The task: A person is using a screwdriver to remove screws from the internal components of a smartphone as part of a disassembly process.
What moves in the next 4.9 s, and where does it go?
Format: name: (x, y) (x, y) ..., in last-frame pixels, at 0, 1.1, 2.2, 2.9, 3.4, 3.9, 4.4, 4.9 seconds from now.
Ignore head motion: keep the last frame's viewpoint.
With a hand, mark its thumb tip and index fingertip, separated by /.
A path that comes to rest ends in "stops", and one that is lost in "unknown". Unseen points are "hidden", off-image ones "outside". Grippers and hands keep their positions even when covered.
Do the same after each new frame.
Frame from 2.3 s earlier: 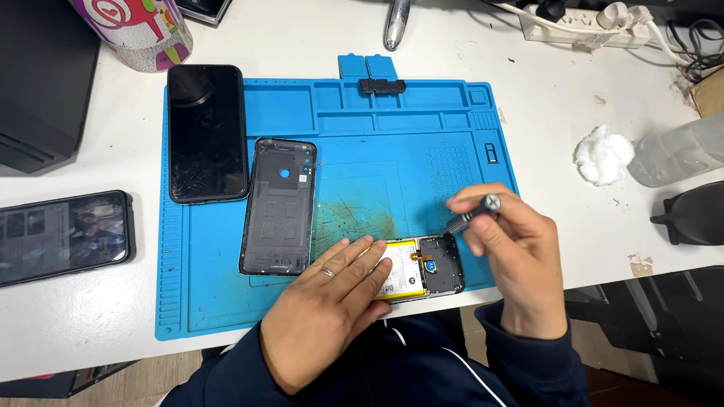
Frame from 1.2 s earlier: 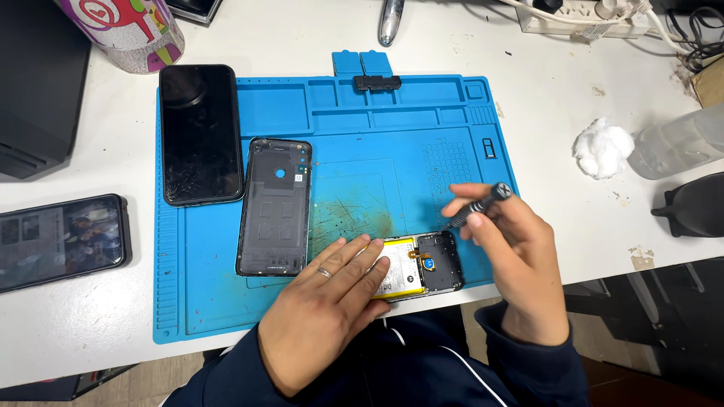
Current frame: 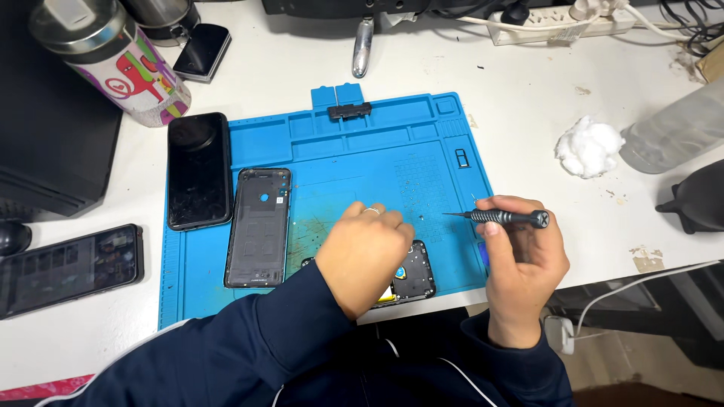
grey precision screwdriver: (501, 217) (508, 212) (415, 299) (419, 297) (439, 290) (472, 290) (481, 285) (485, 278)
left hand: (374, 247)/(389, 254) (386, 243)/(397, 241) (370, 260)/(381, 265) (386, 264)/(400, 248) (391, 239)/(386, 252) (392, 246)/(401, 246) (390, 191)/(395, 200) (392, 192)/(391, 201)
right hand: (493, 219)/(495, 206) (498, 216)/(503, 199) (408, 299)/(409, 287) (419, 301)/(421, 298) (435, 296)/(445, 291) (462, 293)/(481, 289) (471, 290)/(492, 286) (474, 281)/(489, 271)

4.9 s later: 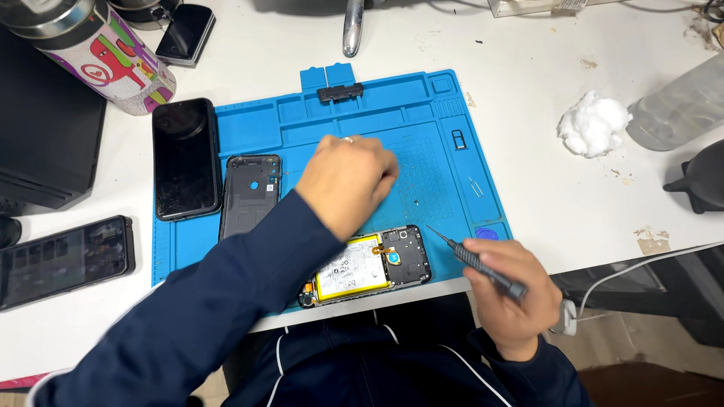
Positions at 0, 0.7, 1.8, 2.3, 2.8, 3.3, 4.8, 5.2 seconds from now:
grey precision screwdriver: (480, 265) (452, 197) (430, 208) (422, 199) (416, 191) (429, 197) (438, 195) (450, 220)
left hand: (385, 177)/(384, 186) (382, 289)/(386, 249) (379, 291)/(385, 249) (380, 292)/(386, 250) (381, 291)/(385, 250) (379, 292)/(385, 250) (379, 289)/(384, 249) (373, 291)/(387, 241)
right hand: (468, 267)/(484, 257) (444, 201)/(452, 198) (424, 208)/(411, 203) (429, 194)/(416, 194) (420, 192)/(414, 164) (417, 196)/(411, 197) (424, 205)/(418, 180) (436, 226)/(435, 212)

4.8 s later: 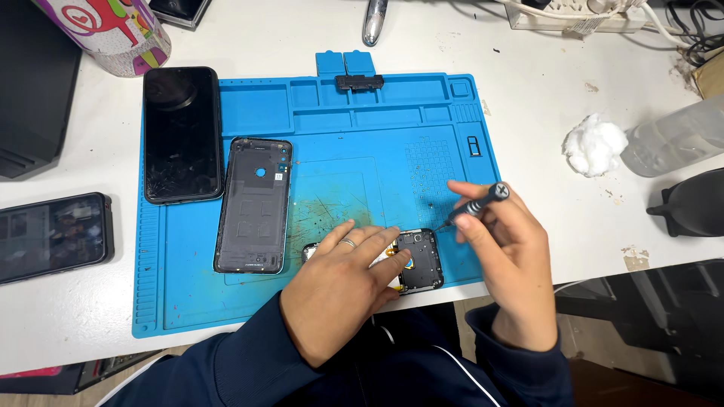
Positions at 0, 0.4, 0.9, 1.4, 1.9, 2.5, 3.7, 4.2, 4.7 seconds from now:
grey precision screwdriver: (475, 206) (485, 231) (485, 281) (472, 286) (470, 290) (485, 274) (500, 235) (505, 231) (481, 212)
left hand: (396, 294)/(406, 254) (388, 295)/(411, 246) (412, 243)/(417, 237) (404, 240)/(417, 242) (405, 233)/(422, 238) (402, 233)/(419, 241) (402, 233)/(425, 239) (406, 233)/(425, 238) (410, 265)/(417, 238)
right hand: (461, 214)/(454, 188) (469, 236)/(471, 222) (468, 274)/(477, 270) (460, 274)/(462, 275) (462, 280)/(460, 279) (468, 271)/(473, 262) (487, 231)/(506, 235) (491, 235)/(498, 225) (473, 214)/(470, 206)

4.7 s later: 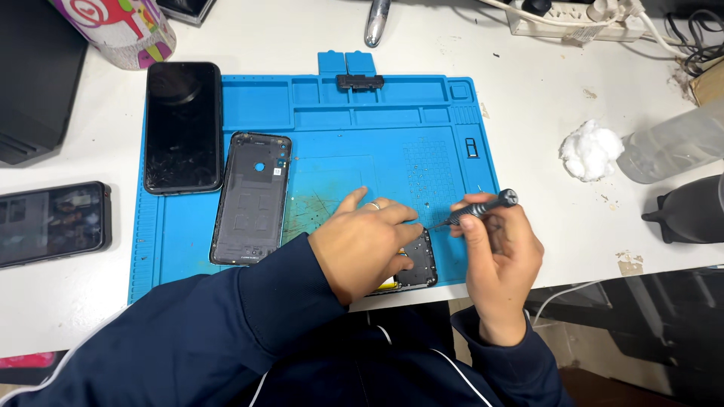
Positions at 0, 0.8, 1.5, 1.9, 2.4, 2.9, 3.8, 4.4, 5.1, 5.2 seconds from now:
grey precision screwdriver: (477, 210) (464, 213) (470, 212) (470, 231) (484, 273) (473, 276) (448, 290) (445, 289) (474, 271) (472, 272)
left hand: (406, 264)/(414, 237) (403, 263)/(415, 235) (403, 263)/(411, 239) (401, 263)/(411, 238) (402, 262)/(412, 240) (404, 259)/(412, 241) (405, 244)/(417, 235) (405, 235)/(411, 242) stops
right hand: (469, 212)/(467, 205) (459, 216)/(446, 199) (449, 212)/(472, 202) (446, 219)/(439, 221) (478, 266)/(469, 256) (471, 272)/(461, 267) (444, 291)/(436, 282) (441, 289)/(431, 281) (471, 267)/(459, 264) (469, 269)/(459, 265)

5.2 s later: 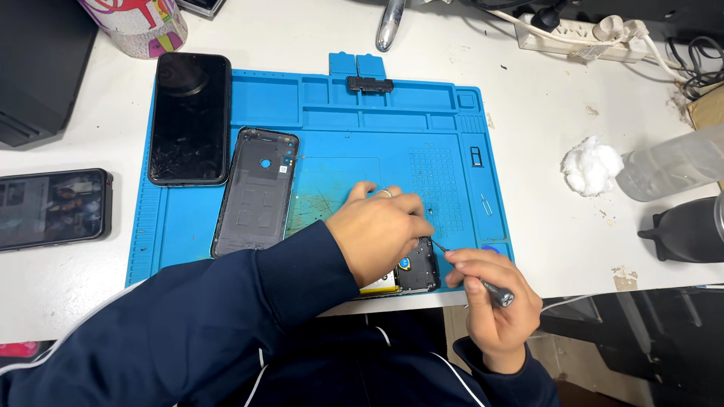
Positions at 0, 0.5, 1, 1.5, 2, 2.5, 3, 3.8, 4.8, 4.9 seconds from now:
grey precision screwdriver: (476, 279) (447, 289) (450, 291) (450, 287) (459, 289) (453, 285) (490, 227) (485, 206) (500, 217) (497, 218)
left hand: (407, 237)/(412, 246) (402, 234)/(413, 241) (400, 232)/(412, 241) (409, 230)/(417, 243) (408, 229)/(417, 244) (410, 228)/(418, 241) (406, 231)/(419, 241) (430, 230)/(417, 239) (413, 223)/(414, 230) (412, 230)/(418, 233)
right hand: (474, 276)/(463, 271) (444, 293)/(435, 283) (447, 291)/(439, 283) (446, 289)/(439, 280) (455, 289)/(446, 282) (448, 288)/(440, 279) (494, 221)/(477, 217) (486, 194)/(479, 210) (504, 211)/(494, 209) (500, 212)/(491, 211)

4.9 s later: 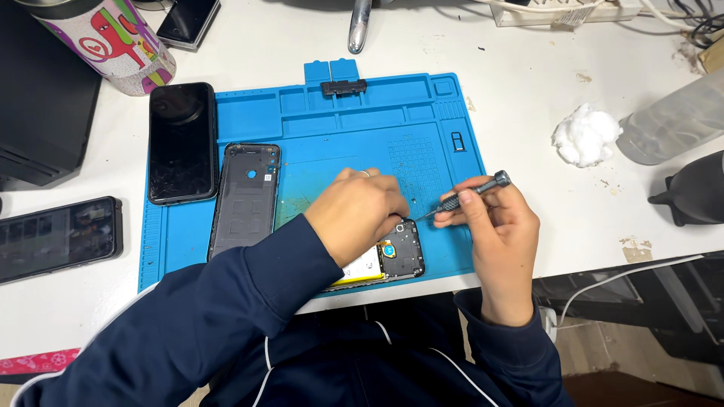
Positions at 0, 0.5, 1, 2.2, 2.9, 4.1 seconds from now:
grey precision screwdriver: (465, 197) (459, 190) (452, 187) (507, 188) (512, 187) (427, 218)
left hand: (395, 220)/(402, 222) (399, 224)/(404, 228) (399, 226)/(404, 229) (404, 173)/(409, 181) (392, 174)/(397, 187) (367, 283)/(363, 231)
right hand: (466, 190)/(459, 190) (459, 182)/(454, 191) (453, 176)/(444, 186) (524, 179)/(504, 179) (526, 180)/(508, 179) (426, 219)/(411, 216)

